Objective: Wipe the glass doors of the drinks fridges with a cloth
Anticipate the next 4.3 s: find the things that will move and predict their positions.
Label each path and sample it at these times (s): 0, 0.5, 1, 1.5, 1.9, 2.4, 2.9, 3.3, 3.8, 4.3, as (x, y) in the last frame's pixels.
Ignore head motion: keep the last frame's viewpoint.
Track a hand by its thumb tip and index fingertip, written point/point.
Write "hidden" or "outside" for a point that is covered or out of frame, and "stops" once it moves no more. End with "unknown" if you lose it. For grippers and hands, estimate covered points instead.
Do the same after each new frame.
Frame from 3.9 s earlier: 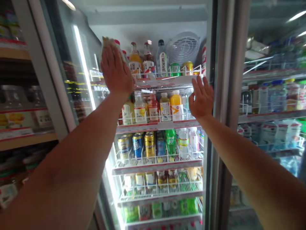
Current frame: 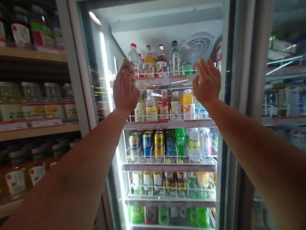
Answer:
crumpled stained white cloth: (127, 70) (124, 76) (160, 75) (148, 70) (145, 58) (148, 59) (148, 59) (159, 57) (187, 59) (188, 68)
left hand: (139, 87)/(135, 72) (134, 92)/(131, 77) (159, 93)/(164, 80) (153, 91)/(153, 76) (156, 80)/(153, 63) (159, 84)/(155, 66) (157, 82)/(155, 65) (167, 82)/(169, 64) (191, 71)/(190, 63) (139, 99)/(136, 84)
right hand: (197, 77)/(194, 63) (197, 78)/(194, 64) (198, 79)/(195, 65) (198, 79)/(195, 65) (199, 78)/(195, 65) (200, 78)/(195, 66) (199, 80)/(194, 67) (199, 79)/(196, 67) (185, 85)/(182, 66) (187, 83)/(187, 67)

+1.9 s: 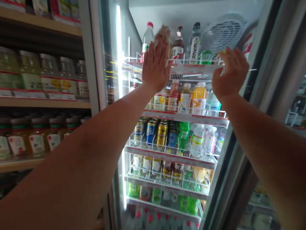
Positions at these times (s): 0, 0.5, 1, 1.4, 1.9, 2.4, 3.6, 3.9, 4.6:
crumpled stained white cloth: (162, 38) (165, 40) (165, 39) (178, 38) (211, 43) (208, 56) (237, 27) (222, 42) (233, 28)
left hand: (169, 66)/(169, 45) (172, 71)/(171, 50) (171, 69)/(171, 48) (181, 69)/(188, 48) (212, 58)/(212, 49) (149, 84)/(148, 67) (148, 85)/(148, 69) (148, 85)/(148, 69) (146, 85)/(146, 66)
right hand: (219, 69)/(217, 53) (220, 70)/(217, 54) (217, 71)/(216, 55) (218, 70)/(217, 56) (201, 75)/(202, 52) (203, 73)/(207, 54) (226, 52)/(229, 31) (221, 61)/(215, 48) (218, 56)/(221, 35)

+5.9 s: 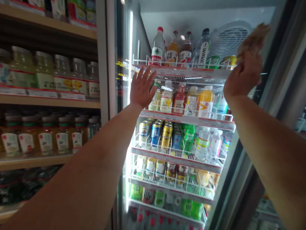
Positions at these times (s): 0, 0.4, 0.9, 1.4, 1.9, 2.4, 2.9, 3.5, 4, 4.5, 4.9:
crumpled stained white cloth: (253, 42) (229, 48) (247, 43) (249, 44) (209, 37) (189, 53) (182, 66) (215, 49) (218, 49) (206, 51) (208, 49)
right hand: (239, 69)/(240, 52) (225, 71)/(220, 58) (235, 69)/(234, 52) (238, 69)/(236, 53) (203, 60)/(198, 46) (195, 70)/(185, 63) (188, 84)/(178, 73) (209, 72)/(203, 57) (209, 74)/(210, 56) (202, 77)/(197, 61) (200, 78)/(198, 61)

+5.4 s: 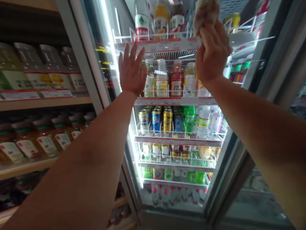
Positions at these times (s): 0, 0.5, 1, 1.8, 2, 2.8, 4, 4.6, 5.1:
crumpled stained white cloth: (207, 17) (207, 15) (217, 2) (211, 19) (174, 56) (191, 38) (199, 34) (183, 21) (145, 45)
left hand: (147, 68)/(144, 49) (144, 66)/(143, 52) (144, 65)/(142, 53) (142, 68)/(143, 51) (143, 67)/(141, 50) (143, 68)/(141, 53) (141, 69)/(140, 53) (142, 67)/(141, 53) (140, 69)/(139, 54)
right hand: (203, 47)/(199, 28) (200, 51)/(197, 28) (205, 38)/(207, 11) (203, 54)/(197, 35) (183, 74)/(173, 63) (192, 67)/(184, 52) (196, 63)/(191, 47) (185, 41)/(179, 22) (156, 67)/(143, 56)

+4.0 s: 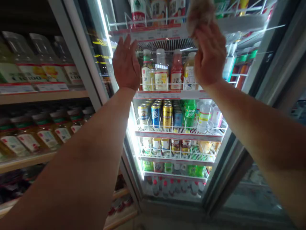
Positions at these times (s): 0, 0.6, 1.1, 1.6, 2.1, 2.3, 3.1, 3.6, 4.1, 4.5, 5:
crumpled stained white cloth: (201, 16) (182, 1) (140, 31) (155, 56) (194, 37) (227, 21) (227, 27) (192, 62) (185, 45) (145, 27) (119, 25)
right hand: (197, 51)/(191, 33) (184, 26)/(178, 2) (153, 57)/(138, 44) (168, 78)/(156, 68) (202, 59)/(190, 47) (227, 38)/(225, 18) (224, 59)/(215, 46) (201, 83)/(190, 74) (179, 78)/(175, 54) (150, 62)/(143, 43) (139, 54)/(127, 27)

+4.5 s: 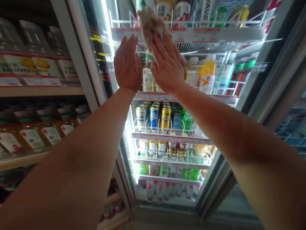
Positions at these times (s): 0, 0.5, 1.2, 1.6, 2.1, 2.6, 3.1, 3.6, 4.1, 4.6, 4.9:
crumpled stained white cloth: (152, 27) (126, 22) (130, 51) (128, 59) (129, 58) (127, 59) (127, 55) (122, 67) (119, 68) (126, 57) (135, 54)
right hand: (155, 63)/(148, 43) (144, 54)/(134, 25) (219, 75)/(215, 55) (219, 75)/(214, 55) (219, 75)/(216, 54) (217, 74)/(215, 55) (218, 77)/(216, 55) (223, 73)/(219, 55) (222, 71)/(218, 54) (219, 73)/(217, 56) (221, 73)/(217, 56)

